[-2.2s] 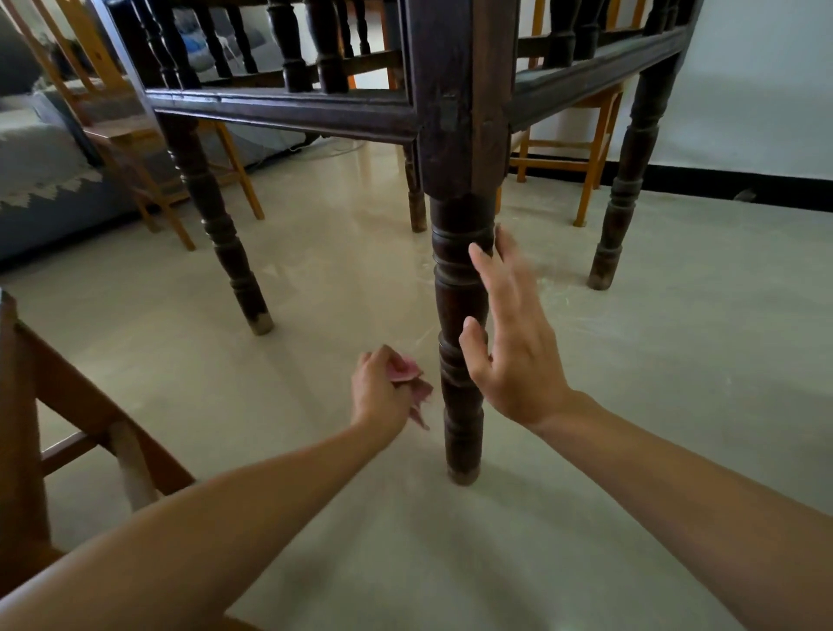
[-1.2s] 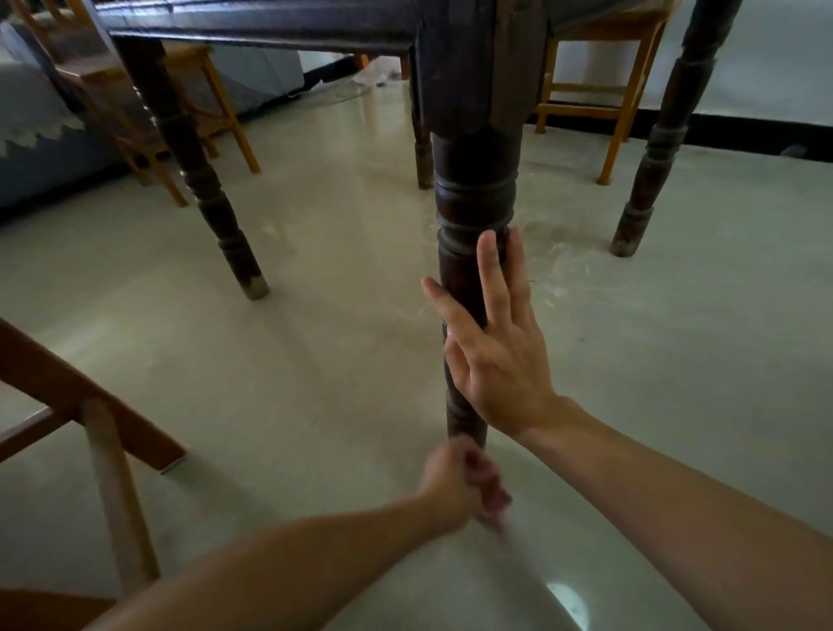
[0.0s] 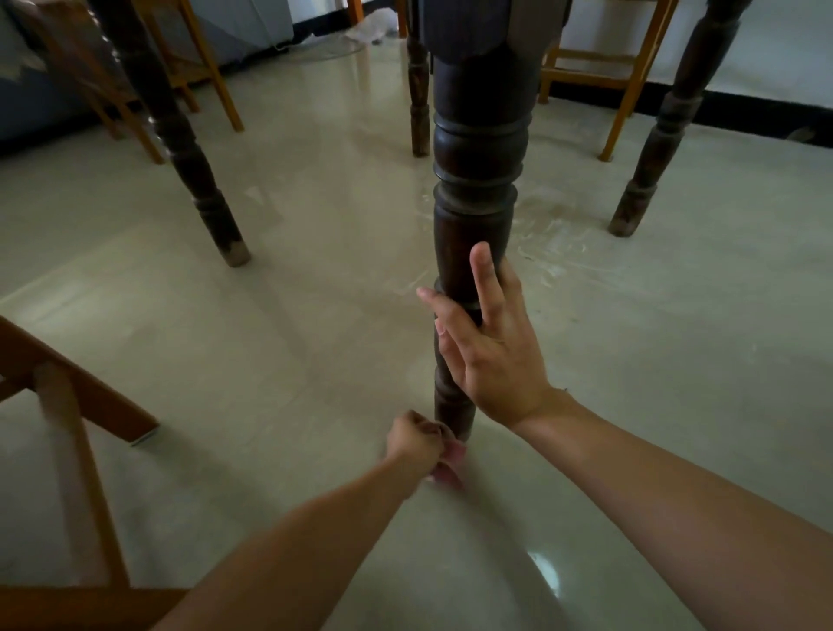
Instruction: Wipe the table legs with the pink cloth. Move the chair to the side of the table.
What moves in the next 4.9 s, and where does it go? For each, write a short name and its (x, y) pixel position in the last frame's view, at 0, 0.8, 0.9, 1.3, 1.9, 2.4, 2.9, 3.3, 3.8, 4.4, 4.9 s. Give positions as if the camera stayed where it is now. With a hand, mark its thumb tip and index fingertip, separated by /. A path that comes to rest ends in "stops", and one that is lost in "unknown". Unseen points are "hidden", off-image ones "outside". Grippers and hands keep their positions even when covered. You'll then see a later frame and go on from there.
pink cloth: (446, 458) (314, 478) (270, 469) hidden outside outside outside stops
wooden chair: (59, 449) (59, 449) (59, 449) (59, 449) (59, 449) (59, 449) (59, 449) hidden hidden outside outside
left hand: (442, 443)/(431, 432) (235, 439)/(200, 450) (138, 414)/(85, 421) unknown
right hand: (442, 312)/(425, 286) (493, 423)/(483, 372) (499, 409)/(490, 394) unknown

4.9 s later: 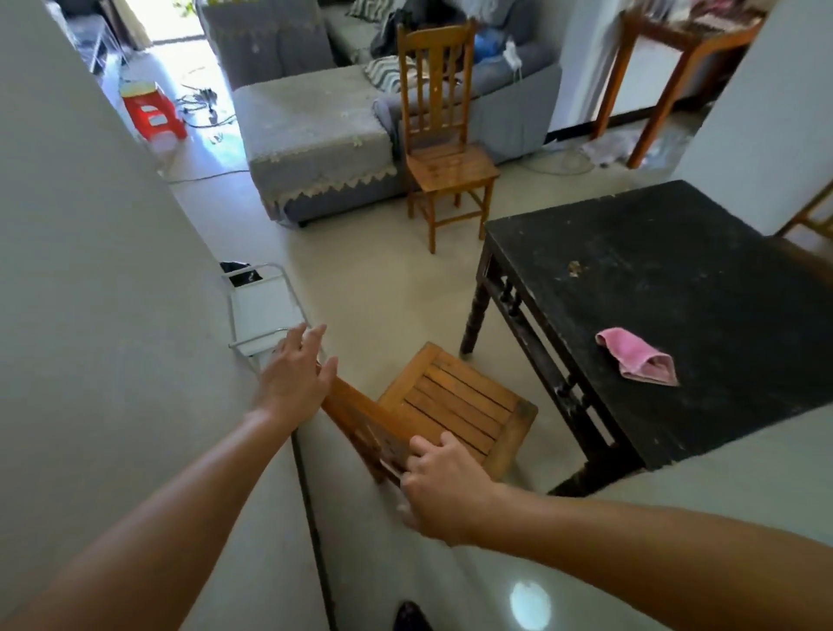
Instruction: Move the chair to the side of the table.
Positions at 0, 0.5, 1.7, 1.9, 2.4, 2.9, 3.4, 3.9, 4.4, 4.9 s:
wooden chair: (416, 423) (445, 455) (501, 392) (509, 380) (525, 356) (527, 347) (486, 363) (475, 366) (506, 380) (506, 380)
left hand: (335, 354)/(323, 324) (355, 389)/(340, 379) (477, 312)/(473, 288) (494, 289)/(490, 270) (522, 250)/(516, 243) (517, 240)/(519, 233) (460, 260)/(462, 252) (432, 272)/(439, 265) (531, 283)/(536, 279) outside
right hand: (395, 508)/(417, 491) (479, 472)/(465, 427) (586, 432)/(593, 390) (583, 410)/(597, 372) (582, 341)/(595, 330) (567, 308)/(587, 304) (508, 318)/(524, 326) (477, 335)/(492, 348) (571, 333)/(583, 345) outside

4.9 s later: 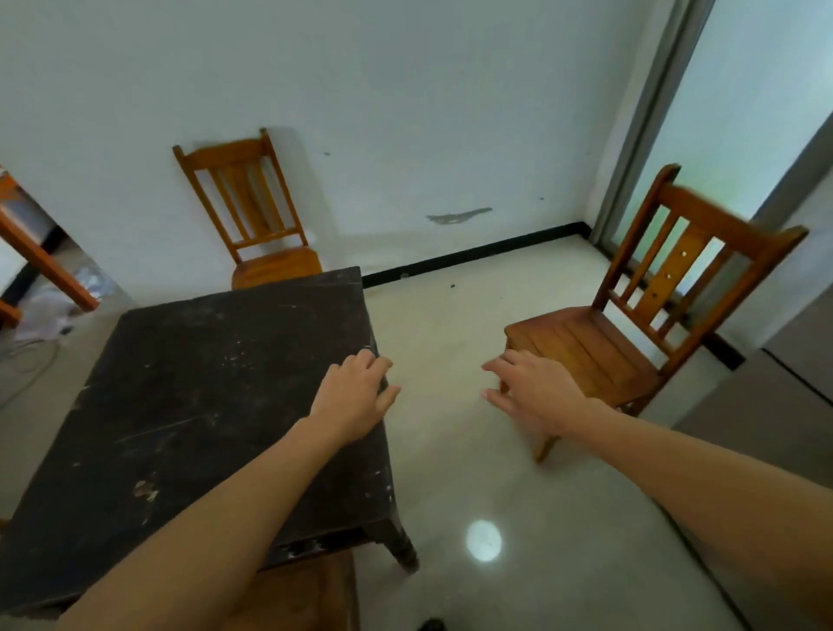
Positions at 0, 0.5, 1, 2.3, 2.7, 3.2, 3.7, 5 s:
wooden chair: (638, 319) (638, 319) (638, 319) (638, 319) (638, 319) (638, 315) (604, 293) (500, 331)
left hand: (399, 381)/(392, 356) (454, 238)/(449, 226) (494, 157)/(493, 149) (665, 129)/(681, 130) (746, 166)/(765, 173) (765, 187)/(780, 197) (707, 173)/(723, 182) (582, 239)/(588, 261)
right hand: (479, 387)/(479, 361) (538, 236)/(539, 222) (559, 162)/(564, 151) (673, 162)/(690, 170) (681, 170)/(676, 177) (698, 180)/(709, 180) (645, 146)/(635, 170) (528, 194)/(511, 204)

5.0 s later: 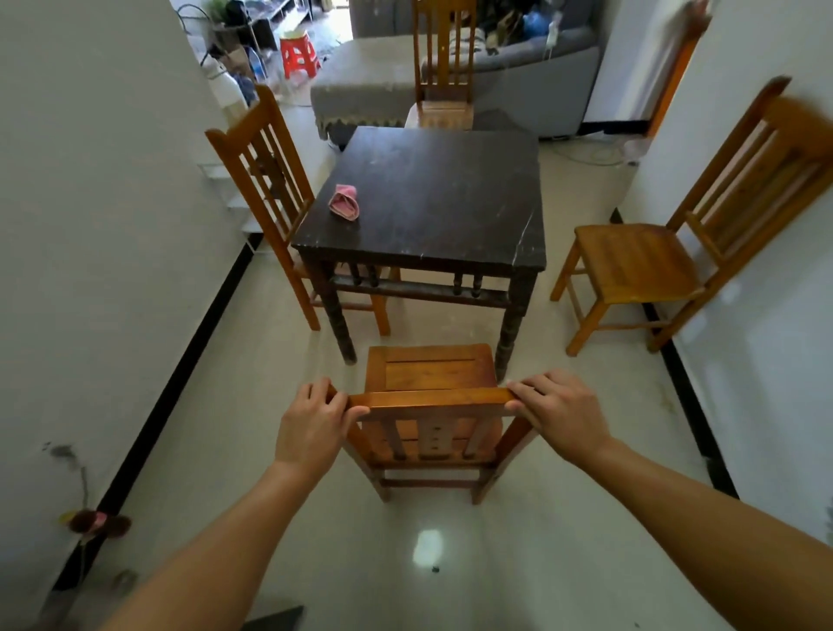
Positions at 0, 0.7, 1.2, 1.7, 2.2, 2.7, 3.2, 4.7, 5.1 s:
wooden chair: (432, 423) (413, 341) (405, 324) (407, 326) (411, 385) stops
wooden chair: (683, 241) (683, 241) (683, 241) (683, 241) (683, 241) (683, 241) (683, 241) (631, 242) (596, 225)
left hand: (362, 409)/(338, 412) (345, 281)/(331, 283) (338, 254)/(328, 257) (343, 253)/(335, 251) (445, 210)/(434, 214) (656, 176)/(646, 176) (735, 115)/(725, 116) (691, 115)/(730, 99) (643, 100)/(670, 81)
right hand: (510, 396)/(514, 379) (457, 283)/(463, 272) (441, 258)/(451, 259) (445, 275)/(458, 271) (516, 238)/(525, 226) (754, 206)/(756, 210) outside (729, 119)/(741, 112) (680, 105)/(686, 91)

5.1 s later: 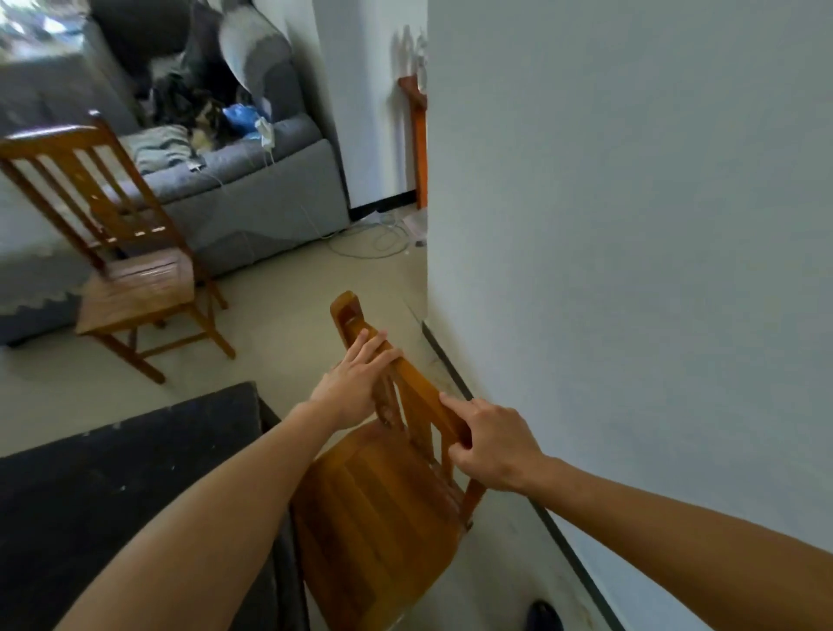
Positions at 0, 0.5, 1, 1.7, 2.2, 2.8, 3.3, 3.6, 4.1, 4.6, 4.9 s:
wooden chair: (404, 455) (390, 468) (378, 492) (379, 501) (359, 512) (367, 519) (328, 468) stops
left hand: (374, 390)/(403, 345) (344, 481)/(337, 451) (444, 508)/(409, 500) (471, 618)/(428, 574) (445, 587)/(416, 574) (286, 487)/(265, 483) (210, 344)/(187, 347) (186, 278)/(160, 274) (131, 196)/(115, 192) (102, 133)/(86, 129) (84, 126)/(69, 126)
right hand: (438, 433)/(436, 381) (444, 440)/(442, 381) (425, 379)/(414, 377) (359, 392)/(375, 400) (329, 391)/(333, 396) (302, 377)/(312, 375) (257, 284)/(246, 282) (223, 229)/(208, 227) (181, 163)/(171, 158) (133, 109)/(127, 107) (67, 91)/(57, 90)

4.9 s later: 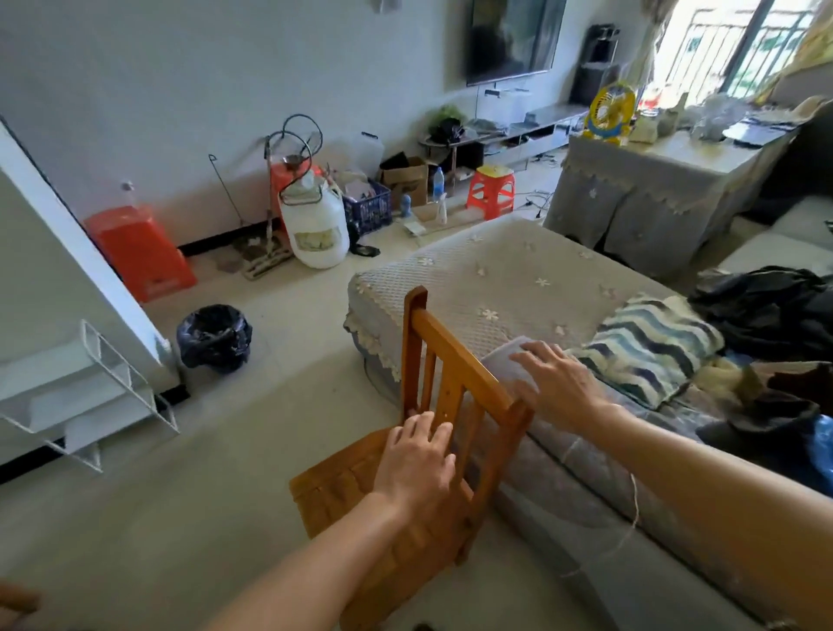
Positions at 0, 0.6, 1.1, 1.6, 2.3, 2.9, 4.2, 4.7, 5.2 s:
wooden chair: (423, 455) (417, 444) (386, 472) (370, 550) outside outside outside outside outside
left hand: (457, 448)/(451, 415) (495, 362)/(453, 331) (453, 396)/(440, 414) (424, 555)/(409, 594) outside outside outside outside outside
right hand: (511, 377)/(510, 353) (443, 302)/(431, 286) (383, 324)/(373, 324) (372, 400)/(377, 407) (313, 543)/(310, 532) (107, 600)/(131, 590) outside outside outside

